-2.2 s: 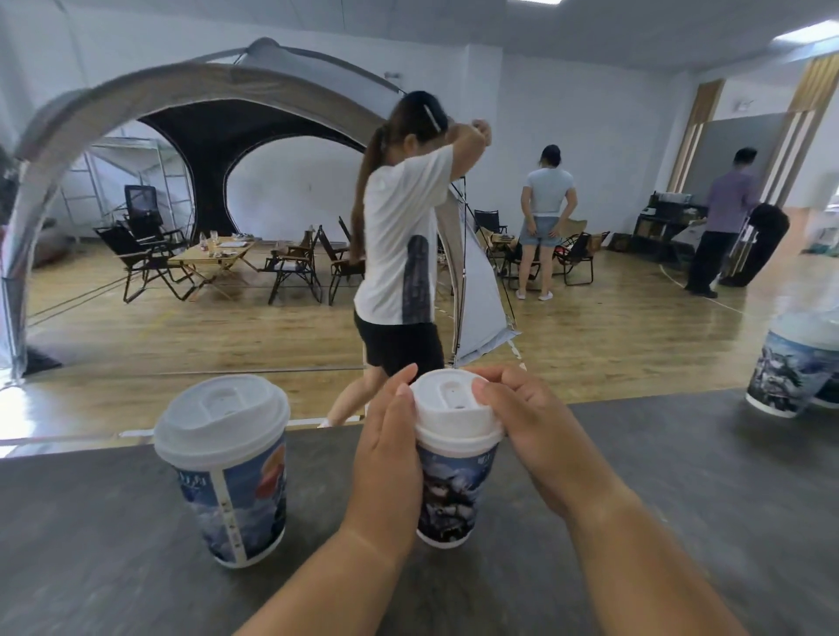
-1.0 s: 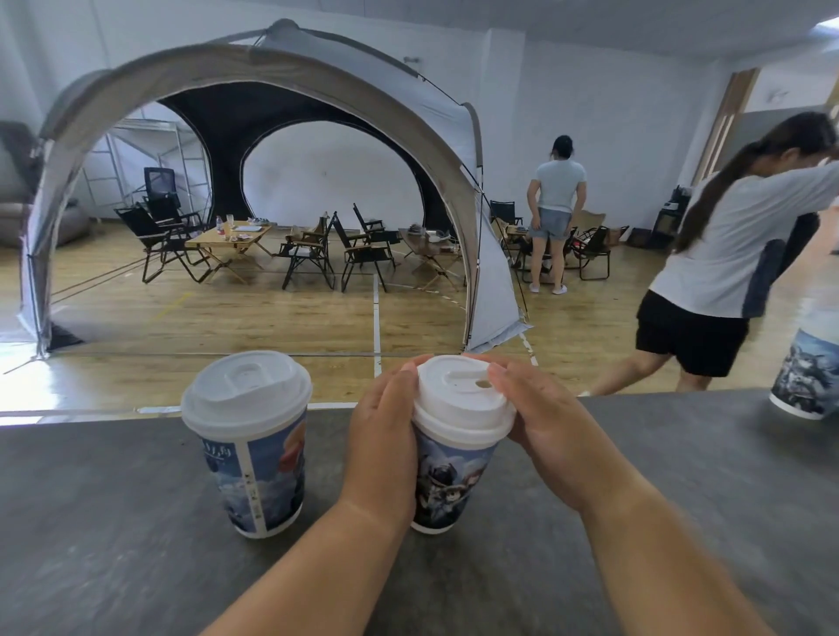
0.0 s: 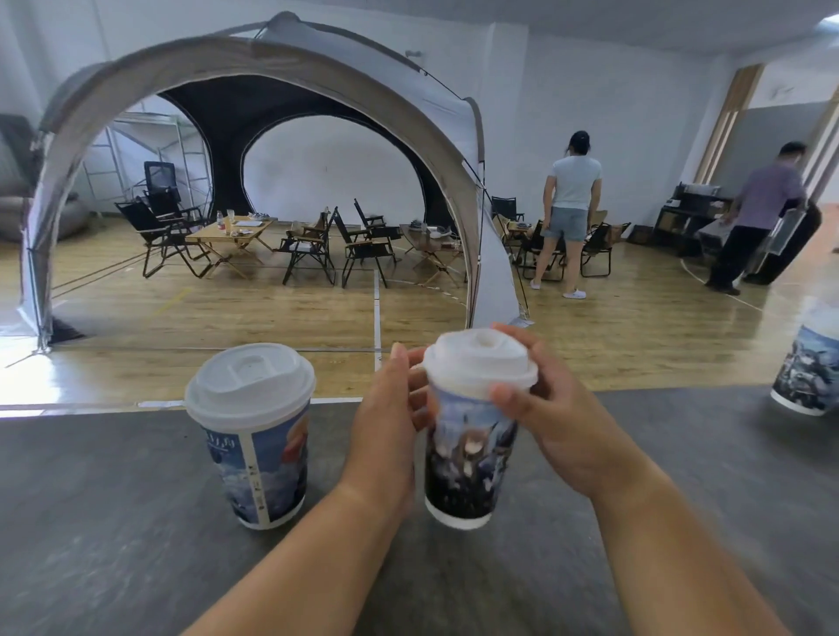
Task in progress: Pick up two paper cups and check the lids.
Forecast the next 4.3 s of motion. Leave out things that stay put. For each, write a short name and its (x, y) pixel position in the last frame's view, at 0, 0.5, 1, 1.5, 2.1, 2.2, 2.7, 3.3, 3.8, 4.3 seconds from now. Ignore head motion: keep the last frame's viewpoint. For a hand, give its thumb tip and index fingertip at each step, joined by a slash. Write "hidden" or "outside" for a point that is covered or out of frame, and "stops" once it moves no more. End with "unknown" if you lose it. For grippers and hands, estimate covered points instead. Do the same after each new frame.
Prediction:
blue illustrated paper cup with white lid: (472, 429) (545, 376) (551, 366) (529, 358) (541, 346) (522, 342) (528, 347) (549, 350) (539, 349) (493, 342)
left hand: (412, 345)/(447, 359) (509, 405)/(556, 415) (524, 398)/(548, 413) (564, 444)/(512, 387) (524, 411)/(522, 392) (511, 416)/(495, 386) (518, 421)/(504, 390) (530, 414)/(543, 410) (548, 411)/(504, 384) (530, 421)/(481, 379)
right hand: (488, 409)/(478, 336) (613, 315)/(533, 314) (589, 312)/(528, 317) (547, 328)/(507, 323) (580, 320)/(525, 317) (585, 314)/(560, 301) (560, 328)/(509, 321) (582, 323)/(514, 321) (562, 323)/(511, 316) (557, 330)/(516, 317)

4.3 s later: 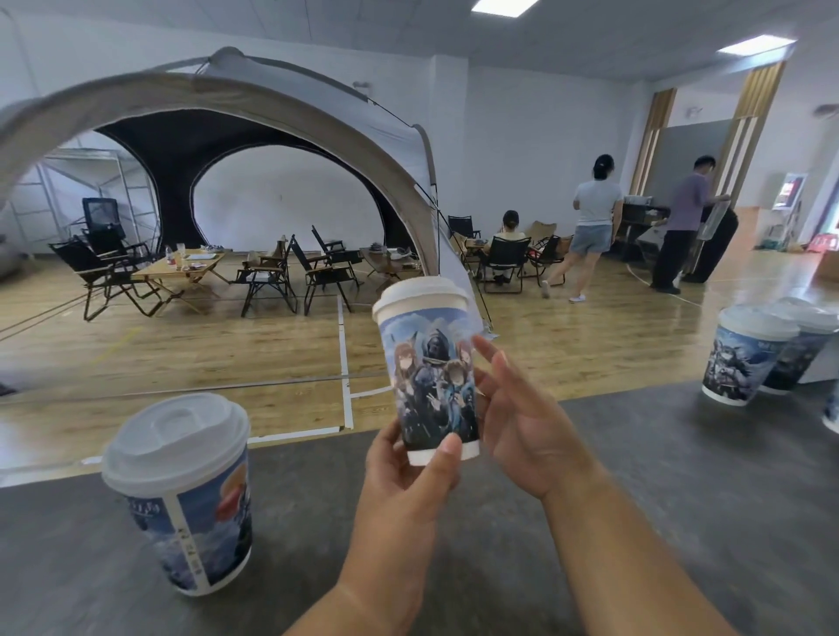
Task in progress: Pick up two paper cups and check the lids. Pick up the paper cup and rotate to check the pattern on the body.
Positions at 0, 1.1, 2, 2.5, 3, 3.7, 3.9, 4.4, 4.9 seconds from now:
blue illustrated paper cup with white lid: (430, 371) (337, 286) outside outside outside hidden hidden hidden hidden
blue illustrated paper cup with white lid: (187, 494) (187, 494) (187, 494) (187, 494) (187, 494) (187, 494) (187, 494) (255, 499) (264, 495)
left hand: (467, 447)/(425, 407) (317, 458)/(391, 391) outside outside/(830, 408) (787, 464)/(727, 406) (5, 469)/(41, 397) (42, 443)/(61, 388) (185, 428)/(213, 410) (180, 432)/(219, 417)
right hand: (486, 355)/(456, 342) (376, 242)/(306, 280) outside outside outside (254, 389)/(256, 380) (203, 388)/(204, 392) (280, 390)/(262, 408) (266, 405)/(246, 417)

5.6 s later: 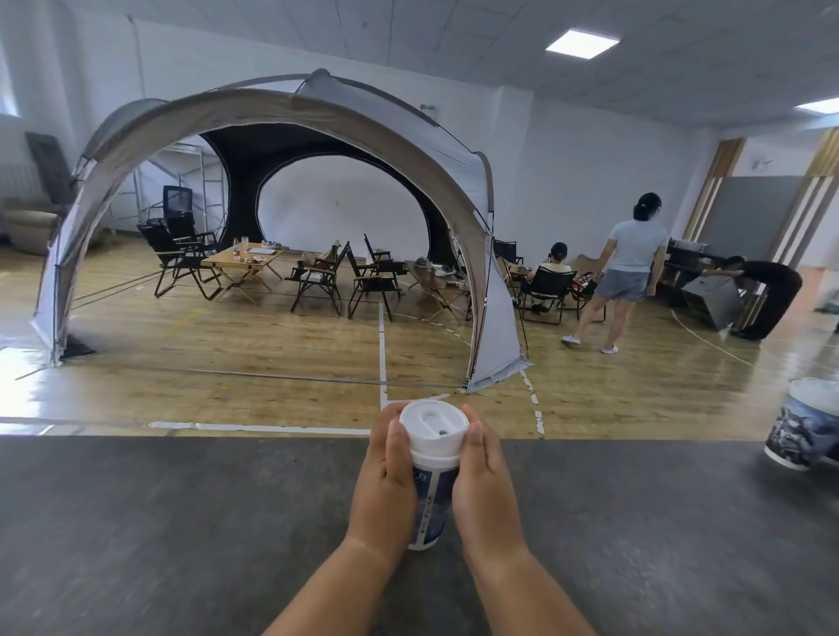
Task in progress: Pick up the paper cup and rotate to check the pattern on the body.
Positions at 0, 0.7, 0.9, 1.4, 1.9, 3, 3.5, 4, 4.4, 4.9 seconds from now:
blue illustrated paper cup with white lid: (431, 475) (427, 477) (435, 479) (439, 480) (433, 481) (434, 483) (433, 482) (436, 488) (437, 490) (439, 496)
left hand: (395, 420)/(425, 415) (384, 403)/(416, 407) (395, 406)/(420, 400) (398, 404)/(419, 396) (398, 416)/(426, 406) (405, 410)/(425, 408) (409, 408)/(430, 411) (413, 425)/(434, 418) (421, 422)/(446, 427) (429, 428)/(458, 429)
right hand: (474, 419)/(457, 400) (461, 414)/(454, 417) (459, 419)/(460, 423) (465, 420)/(456, 414) (459, 415)/(459, 407) (448, 426)/(455, 416) (450, 430)/(454, 416) (460, 433)/(465, 418) (476, 422)/(466, 406) (476, 427)/(460, 410)

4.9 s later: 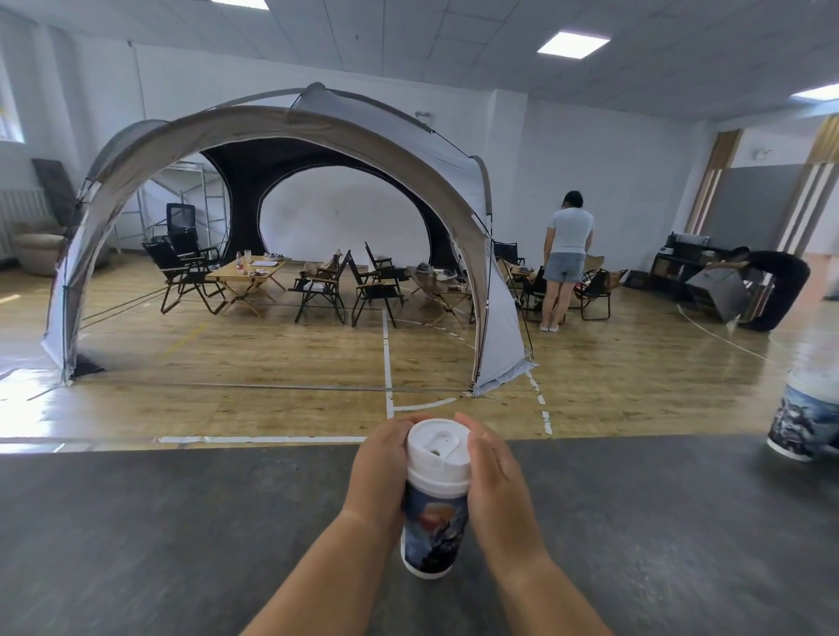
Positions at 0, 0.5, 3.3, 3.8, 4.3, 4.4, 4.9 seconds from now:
blue illustrated paper cup with white lid: (435, 498) (501, 364) hidden (455, 255) (338, 264) (341, 270) (601, 326)
left hand: (423, 432)/(450, 432) (452, 358)/(484, 369) unknown
right hand: (468, 429)/(453, 413) (541, 281)/(513, 281) unknown

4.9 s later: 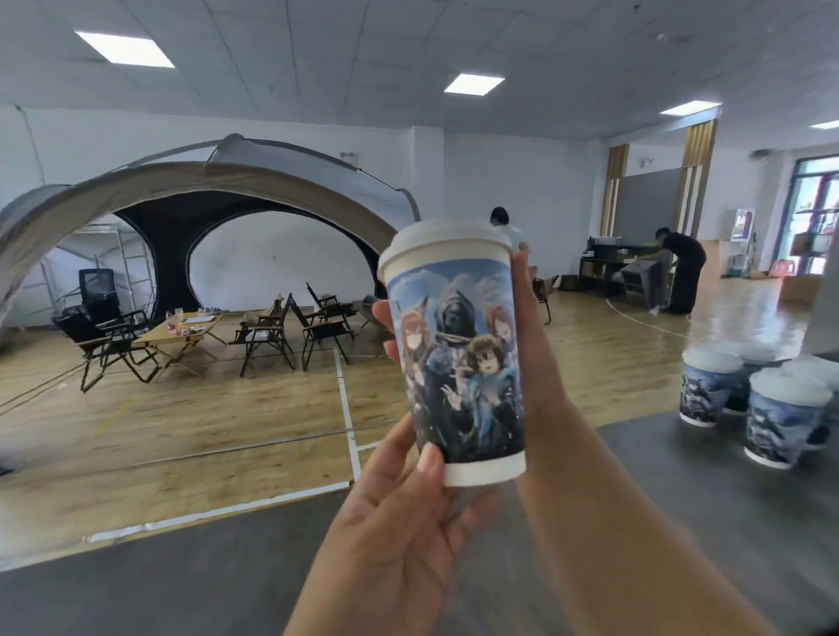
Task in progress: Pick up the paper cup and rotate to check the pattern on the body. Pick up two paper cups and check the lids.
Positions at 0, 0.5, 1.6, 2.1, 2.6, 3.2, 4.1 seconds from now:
blue illustrated paper cup with white lid: (458, 354) (717, 448) (826, 462) stops
blue illustrated paper cup with white lid: hidden hidden hidden outside outside outside (384, 523)
blue illustrated paper cup with white lid: hidden hidden hidden hidden hidden outside (183, 574)
left hand: (475, 503)/(465, 411) (797, 505)/(757, 456) (775, 502)/(720, 457) (224, 586)/(213, 535) outside outside (222, 546)/(224, 463)
right hand: (484, 252)/(380, 284) (772, 482)/(747, 425) (836, 498)/outside (314, 519)/(299, 529) outside outside (357, 516)/(374, 454)

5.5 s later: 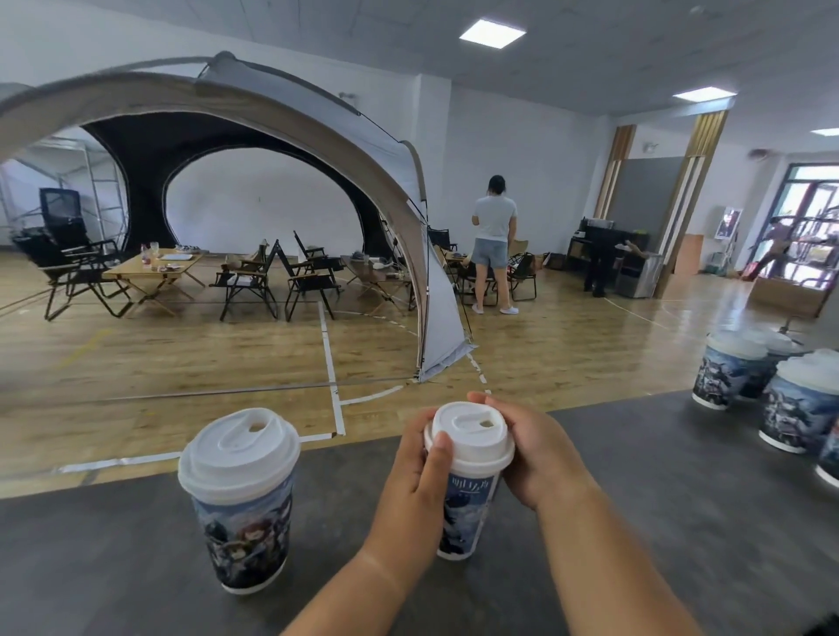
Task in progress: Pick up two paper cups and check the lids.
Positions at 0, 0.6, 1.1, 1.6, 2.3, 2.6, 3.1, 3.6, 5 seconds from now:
blue illustrated paper cup with white lid: (464, 481) (464, 482) (463, 484) (464, 476) (460, 479) (472, 483) (466, 485) (471, 495) (508, 301)
left hand: (445, 435)/(460, 415) (447, 434)/(463, 414) (440, 430)/(458, 407) (432, 423)/(439, 402) (441, 397)/(458, 396) (438, 423)/(461, 416) (442, 413)/(470, 411) (448, 418)/(469, 415) (529, 358)/(485, 312)
right hand: (477, 406)/(462, 407) (514, 421)/(484, 408) (485, 434)/(487, 413) (481, 423)/(500, 427) (480, 414)/(471, 411) (487, 424)/(501, 416) (490, 420)/(470, 409) (498, 432)/(482, 426) (601, 154)/(539, 176)

